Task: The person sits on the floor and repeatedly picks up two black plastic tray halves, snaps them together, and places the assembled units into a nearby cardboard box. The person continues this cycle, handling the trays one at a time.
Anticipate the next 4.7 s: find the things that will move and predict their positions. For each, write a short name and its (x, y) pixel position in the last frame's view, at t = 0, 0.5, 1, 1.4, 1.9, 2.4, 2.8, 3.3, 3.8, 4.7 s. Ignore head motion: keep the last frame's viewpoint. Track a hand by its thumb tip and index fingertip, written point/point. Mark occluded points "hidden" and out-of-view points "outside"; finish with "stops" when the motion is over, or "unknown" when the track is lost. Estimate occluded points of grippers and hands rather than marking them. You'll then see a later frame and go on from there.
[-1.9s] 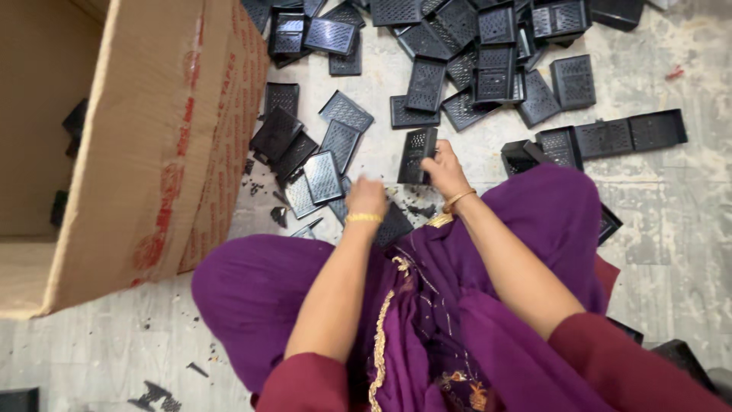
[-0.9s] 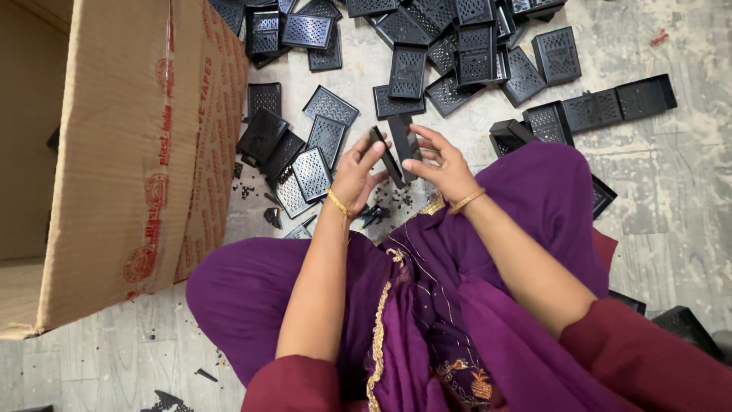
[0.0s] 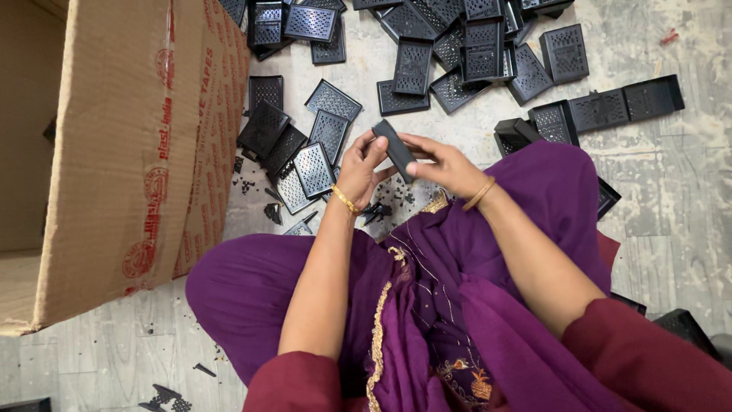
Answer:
black plastic tray base: (396, 150) (362, 121) hidden hidden hidden hidden hidden hidden hidden hidden
black perforated tray lid: (391, 153) (357, 124) hidden hidden hidden hidden hidden hidden hidden hidden
black perforated tray lid: (313, 169) (313, 169) (313, 169) (326, 152) (353, 140) (384, 144) (382, 141) (378, 130) (41, 112) hidden
black plastic tray base: (523, 132) (523, 132) (491, 127) (397, 116) (391, 114) (390, 132) (387, 139) (382, 127) (46, 109) hidden
black plastic tray base: (507, 140) (507, 140) (498, 140) (404, 148) (404, 148) (404, 148) (404, 148) (404, 148) (404, 146) (417, 131)
black perforated tray lid: (263, 128) (263, 128) (263, 128) (263, 128) (263, 128) (263, 128) (263, 128) (263, 128) (263, 128) (336, 118)
left hand: (376, 138)/(374, 126) (338, 105)/(318, 85) unknown
right hand: (407, 174)/(401, 138) (409, 161)/(414, 126) (489, 146)/(499, 127) (438, 134)/(450, 106) (385, 141)/(399, 109) (409, 155)/(403, 127) (400, 171)/(396, 134) (392, 165)/(398, 128) (390, 188)/(378, 168) (411, 164)/(433, 137)

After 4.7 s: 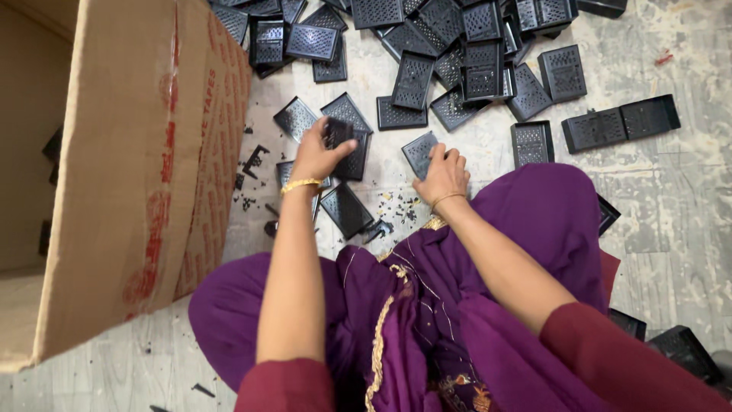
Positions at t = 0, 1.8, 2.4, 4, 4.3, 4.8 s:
black perforated tray lid: (345, 209) (345, 209) (348, 199) (389, 168) (394, 171) (382, 157)
black plastic tray base: (607, 216) (606, 208) (446, 120) (399, 154) (399, 155) (385, 153)
black plastic tray base: (532, 143) (532, 143) (492, 143) (486, 146) stops
left hand: (355, 147)/(331, 116) (143, 88)/(129, 55) (358, 192)/(331, 171) (384, 159)/(376, 127) (387, 161)/(379, 134) (366, 148)/(361, 130)
right hand: (412, 179)/(433, 152) (581, 179)/(582, 169) (443, 126)/(442, 109) (409, 171)/(401, 139) (409, 170)/(399, 139) (393, 184)/(395, 152)

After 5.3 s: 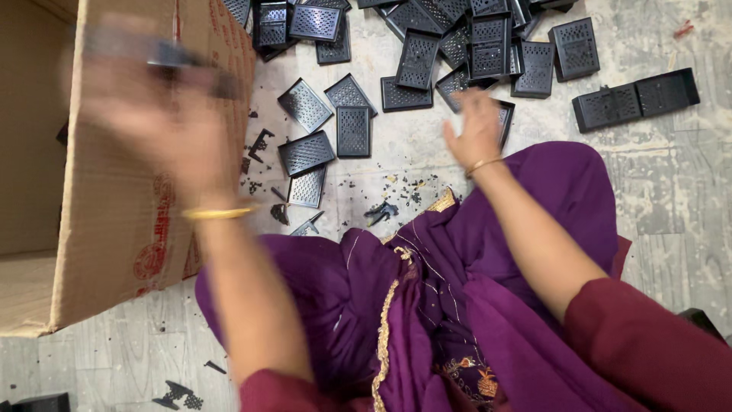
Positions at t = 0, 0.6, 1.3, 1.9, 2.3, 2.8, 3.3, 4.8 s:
black plastic tray base: (498, 124) (450, 123) (408, 137) (393, 139) (395, 139) (399, 123) (391, 147) hidden
black perforated tray lid: (353, 132) (353, 132) (367, 139) (388, 156) (391, 157) (403, 164) (388, 151) hidden
left hand: (212, 97)/(121, 69) (175, 70)/(165, 52) (373, 139)/(352, 110) (379, 143)/(381, 128) (385, 147)/(385, 134) (396, 152)/(394, 134) (378, 140)/(384, 136) (80, 92)/(52, 59)
right hand: (442, 128)/(454, 96) (438, 150)/(450, 116) (407, 158)/(425, 121) (408, 153)/(401, 125) (405, 158)/(403, 124) (410, 149)/(412, 113) (408, 168)/(399, 134) (432, 117)/(429, 86)

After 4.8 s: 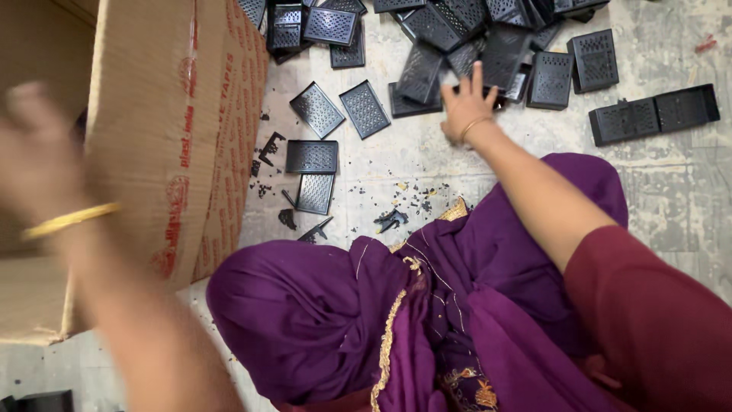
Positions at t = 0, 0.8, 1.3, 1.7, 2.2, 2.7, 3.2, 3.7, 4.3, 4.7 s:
black perforated tray lid: (311, 157) (284, 158) (352, 120) (379, 167) (401, 154) (404, 151) (396, 155) (33, 177) hidden hidden
black perforated tray lid: (414, 101) (414, 101) (414, 101) (414, 101) (414, 101) (414, 101) (414, 101) (414, 101) (369, 178) (406, 152)
black plastic tray base: (420, 72) (380, 82) stops
black plastic tray base: (463, 94) (418, 125) stops
black plastic tray base: (503, 57) (452, 113) (456, 96) (471, 103) (412, 153) (412, 149) (400, 153) (38, 173) hidden hidden
black plastic tray base: hidden (457, 135) (450, 116) (449, 139) (451, 120) (451, 120) (451, 120) (448, 120) (469, 124) (418, 153)
black plastic tray base: (515, 84) (489, 107) (478, 117) stops
left hand: (95, 95)/(69, 61) (319, 149)/(317, 146) (319, 128)/(314, 106) (342, 140)/(367, 130) (395, 150)/(387, 120) (399, 154)/(383, 121) (378, 142)/(380, 130) (55, 147)/(44, 142) (375, 170)/(375, 152) (409, 153)/(405, 140)
right hand: (444, 124)/(441, 92) (431, 157)/(440, 127) (456, 123)/(461, 117) (456, 116)/(466, 110) (422, 154)/(419, 126) (410, 177)/(411, 130) (406, 173)/(411, 146) (451, 132)/(462, 105) (483, 122)/(487, 114) (419, 166)/(427, 140)

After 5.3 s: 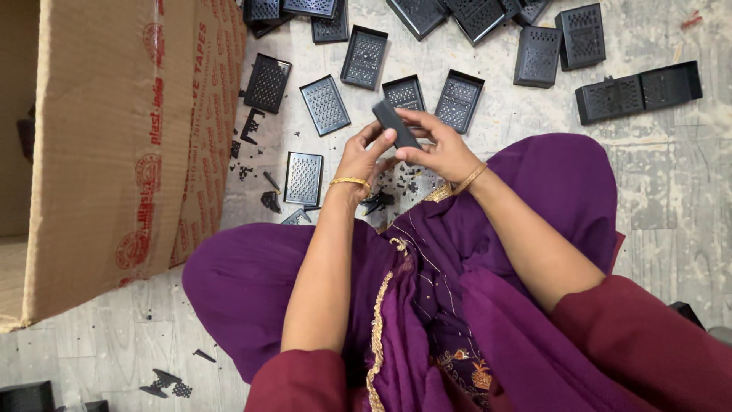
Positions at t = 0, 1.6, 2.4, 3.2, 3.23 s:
black perforated tray lid: (267, 84) (267, 84) (309, 98) (369, 133) (371, 137)
black plastic tray base: (404, 98) (390, 134) (388, 148) (385, 127) (381, 132)
left hand: (390, 132)/(391, 122) (150, 49)/(154, 24) (324, 110)/(316, 105) (365, 129)/(354, 100) (365, 128)/(358, 104)
right hand: (401, 156)/(398, 112) (397, 160)/(392, 141) (395, 174)/(398, 123) (396, 144)/(393, 114) (391, 152)/(388, 118)

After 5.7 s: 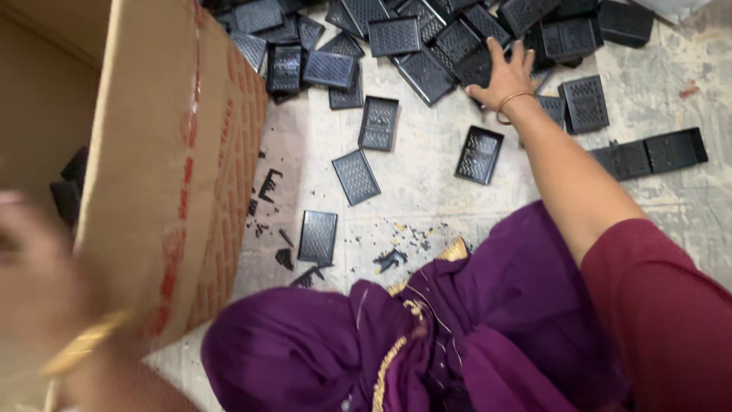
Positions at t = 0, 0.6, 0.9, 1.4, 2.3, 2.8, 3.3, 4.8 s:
black perforated tray lid: (356, 177) (350, 185) (367, 175) (378, 187) (387, 188) (388, 187) (73, 142) hidden
black perforated tray lid: (318, 237) (318, 237) (318, 237) (318, 237) (318, 237) (318, 237) (318, 237) (375, 199)
black plastic tray base: (478, 71) (431, 152) (443, 161) (392, 186) (390, 183) (390, 181) (83, 100) hidden
black plastic tray base: hidden (444, 178) (435, 185) (435, 185) (435, 185) (435, 185) (434, 188) (391, 207)
black plastic tray base: (503, 86) (468, 126) (462, 128) stops
left hand: (96, 198)/(90, 183) (333, 187)/(320, 166) (355, 169)/(351, 154) (360, 169)/(373, 156) (370, 174)/(365, 164) (371, 174)/(362, 167) (125, 125)/(19, 143) (363, 174)/(370, 162)
right hand: (466, 95)/(491, 36) (435, 176)/(440, 127) (440, 171)/(467, 121) (401, 213)/(407, 185) (396, 207)/(401, 182) (400, 205)/(407, 184) (417, 201)/(413, 167) (398, 211)/(394, 179)

